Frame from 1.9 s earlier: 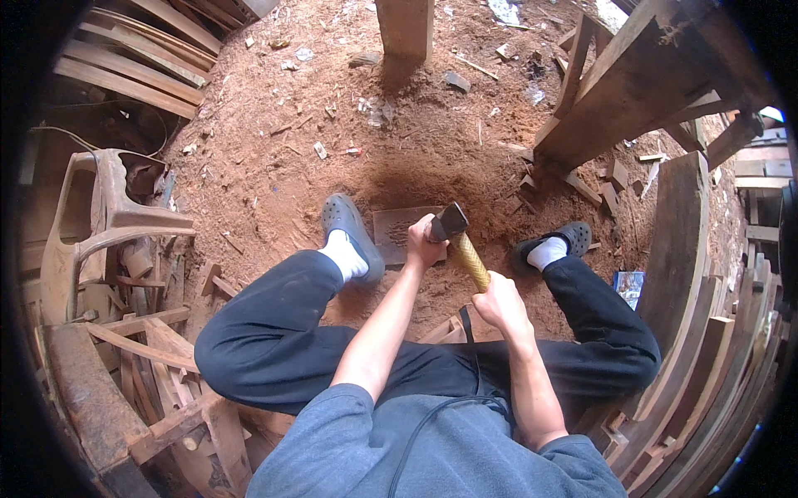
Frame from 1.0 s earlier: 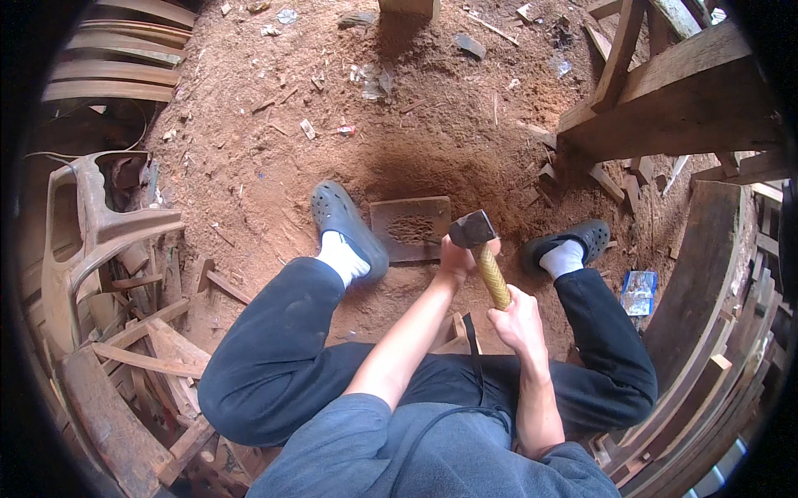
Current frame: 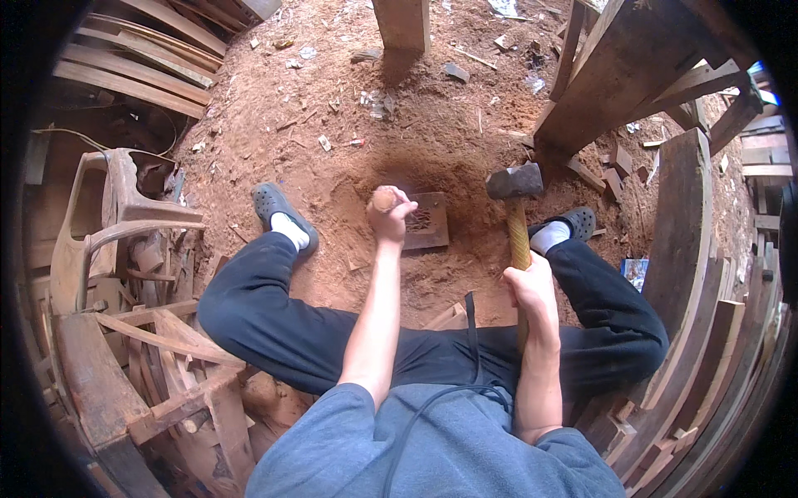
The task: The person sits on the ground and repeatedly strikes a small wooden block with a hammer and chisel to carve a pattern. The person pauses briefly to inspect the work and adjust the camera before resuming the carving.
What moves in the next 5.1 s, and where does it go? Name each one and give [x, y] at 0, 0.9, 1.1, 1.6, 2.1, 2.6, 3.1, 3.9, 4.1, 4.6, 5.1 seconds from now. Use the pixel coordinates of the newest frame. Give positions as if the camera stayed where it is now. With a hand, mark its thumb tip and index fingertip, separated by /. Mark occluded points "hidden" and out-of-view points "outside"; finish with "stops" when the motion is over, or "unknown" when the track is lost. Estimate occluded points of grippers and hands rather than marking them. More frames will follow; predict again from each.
sledge hammer with yellow handle: [516, 209] [503, 213] [503, 214] [495, 214] [437, 211] [421, 219] [404, 219] [391, 224] [395, 222] [415, 222] [622, 184]
chisel with wooden handle: [384, 203] [374, 204] [371, 201] [379, 204] [404, 211] [400, 214] hidden hidden hidden [393, 212] [414, 209]
left hand: [411, 202]/[400, 195] [394, 205]/[385, 194] [393, 204]/[383, 193] [400, 206]/[390, 196] [417, 213]/[409, 201] [420, 219]/[415, 200] [414, 212]/[406, 207] [393, 202]/[393, 203] [396, 201]/[395, 200] [413, 205]/[403, 199] [423, 205]/[416, 202]
right hand: [508, 273]/[512, 270] [501, 273]/[507, 272] [502, 272]/[507, 267] [498, 275]/[502, 271] [456, 266]/[461, 258] [447, 270]/[449, 258] [436, 268]/[440, 254] [389, 269]/[404, 267] [390, 265]/[410, 271] [419, 269]/[429, 269] [476, 252]/[507, 257]

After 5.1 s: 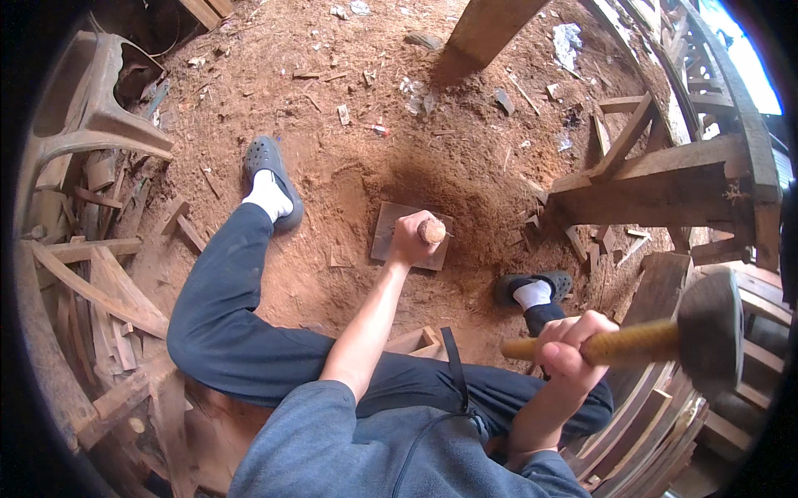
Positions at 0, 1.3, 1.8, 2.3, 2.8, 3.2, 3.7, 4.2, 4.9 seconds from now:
sledge hammer with yellow handle: [667, 340] [627, 354] [618, 317] [515, 264] [451, 265] [454, 265] [463, 261] [505, 263] [511, 265]
chisel with wooden handle: [429, 232] [431, 241] [435, 244] [431, 242] [424, 241] [427, 242] [419, 237] [439, 256] [395, 224]
left hand: [440, 231]/[433, 226] [439, 241]/[435, 234] [443, 244]/[439, 237] [440, 241]/[435, 234] [440, 242]/[436, 235] [442, 241]/[438, 235] [435, 240]/[428, 232] [445, 257]/[440, 250] [421, 231]/[411, 223]
right hand: [539, 340]/[560, 350] [498, 339]/[519, 345] [529, 352]/[541, 345] [489, 316]/[496, 316] [448, 320]/[451, 315] [441, 311]/[453, 312] [452, 313]/[457, 314] [479, 310]/[483, 314] [482, 312]/[486, 315]

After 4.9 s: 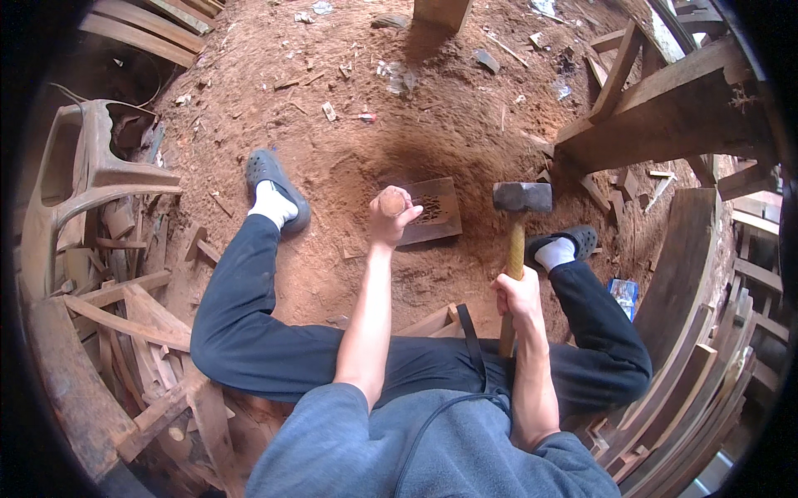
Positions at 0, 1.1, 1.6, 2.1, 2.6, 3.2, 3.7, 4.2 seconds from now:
sledge hammer with yellow handle: [519, 225] [522, 226] [488, 230] [485, 231] [499, 224] [499, 232] [619, 294] [699, 332]
chisel with wooden handle: [393, 205] [440, 195] [453, 209] [455, 208] [463, 204] [466, 208] stops
left hand: [420, 207]/[408, 201] [467, 203]/[455, 195] [476, 218]/[471, 203] [474, 219]/[471, 204] [478, 212]/[474, 199] [484, 209]/[479, 204] [477, 211]/[470, 206] [473, 215]/[469, 209]
right hand: [496, 280]/[501, 283] [503, 284]/[507, 286] [498, 282]/[501, 276] [480, 282]/[492, 279] [489, 279]/[495, 279] [508, 271]/[511, 270] [529, 270]/[540, 275] [565, 287]/[580, 299]

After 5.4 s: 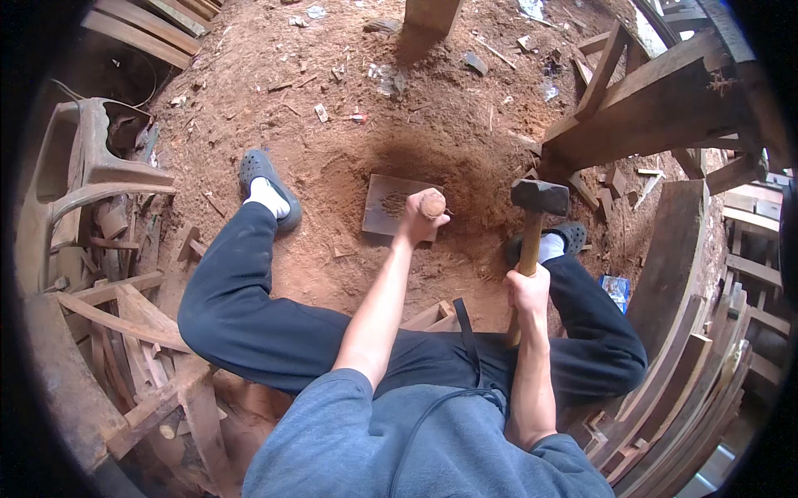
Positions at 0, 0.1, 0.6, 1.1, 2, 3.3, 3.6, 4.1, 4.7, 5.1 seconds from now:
sledge hammer with yellow handle: [534, 223] [530, 221] [519, 217] [518, 215] [508, 214] [437, 218] [437, 218] [444, 225] [438, 226] [444, 217]
chisel with wooden handle: [431, 205] [429, 205] [413, 192] [380, 190] [399, 196] [407, 202] [410, 201] [414, 210] [412, 213] [420, 214]
left hand: [450, 218]/[443, 208] [448, 215]/[441, 205] [441, 200]/[431, 192] [410, 196]/[397, 189] [424, 208]/[411, 199] [427, 216]/[432, 192] [430, 220]/[433, 199] [431, 239]/[433, 205] [429, 231]/[433, 213] [439, 213]/[438, 203]
right hand: [509, 275]/[514, 277] [508, 271]/[513, 273] [502, 270]/[506, 270] [500, 270]/[502, 268] [494, 272]/[495, 268] [462, 269]/[459, 261] [461, 271]/[458, 264] [460, 278]/[460, 273] [457, 277]/[457, 271] [449, 270]/[457, 263]

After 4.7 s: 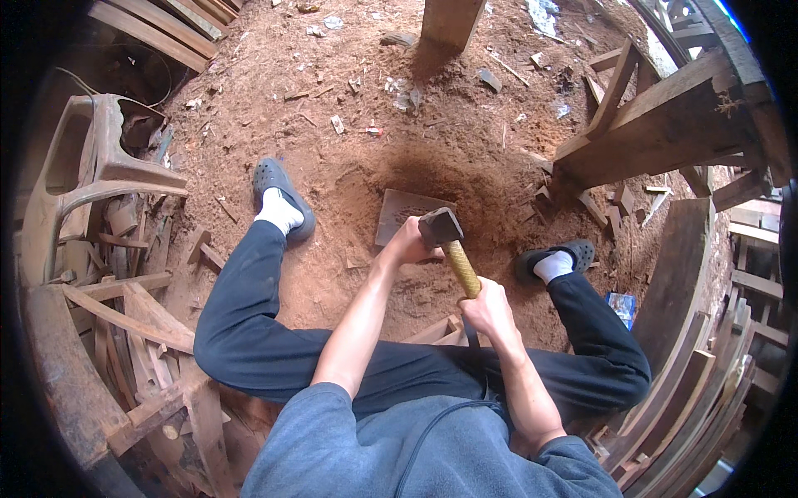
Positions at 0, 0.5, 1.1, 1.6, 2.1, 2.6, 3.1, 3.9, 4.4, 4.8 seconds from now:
sledge hammer with yellow handle: [451, 247] [457, 237] [447, 241] [445, 242] [454, 239] [719, 317] [564, 217] [701, 308] [702, 283] [483, 236]
left hand: [442, 251]/[446, 233] [452, 233]/[451, 223] stops
right hand: [468, 297]/[468, 291] [460, 290]/[468, 283] [454, 290]/[465, 283] [438, 291]/[458, 289] [462, 293]/[467, 285] [593, 304]/[611, 312] [526, 281]/[531, 283] [592, 283]/[604, 290] [599, 284]/[609, 289] [485, 282]/[487, 277]

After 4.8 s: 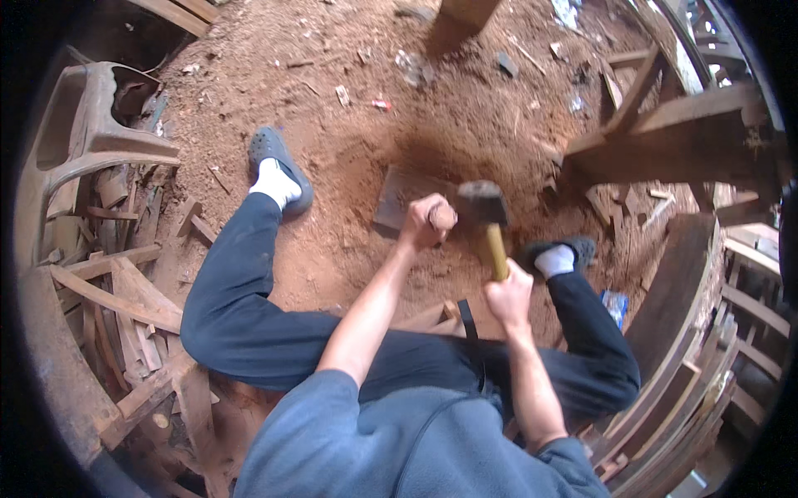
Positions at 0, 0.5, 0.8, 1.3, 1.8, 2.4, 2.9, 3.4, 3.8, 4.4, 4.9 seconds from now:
sledge hammer with yellow handle: [490, 225] [544, 239] [545, 236] [541, 237] [538, 235] [536, 234] [535, 233] [540, 233] [540, 234] [535, 233] [533, 231]
chisel with wooden handle: [441, 218] [443, 217] [457, 231] [459, 248] [461, 239] [452, 232] [429, 214] [458, 231] [441, 215] [449, 224] [461, 227]
left hand: [456, 217]/[444, 208] [466, 236]/[454, 209] [467, 232]/[465, 224] [471, 252]/[471, 245] [472, 242]/[469, 233] [463, 237]/[459, 226] [453, 223]/[442, 213] [467, 234]/[464, 223] [455, 223]/[449, 211] [459, 231]/[457, 219] [469, 232]/[470, 221]
right hand: [489, 273]/[491, 268] [518, 294]/[521, 291] [520, 289]/[523, 288] [517, 291]/[518, 288] [515, 293]/[516, 290] stops

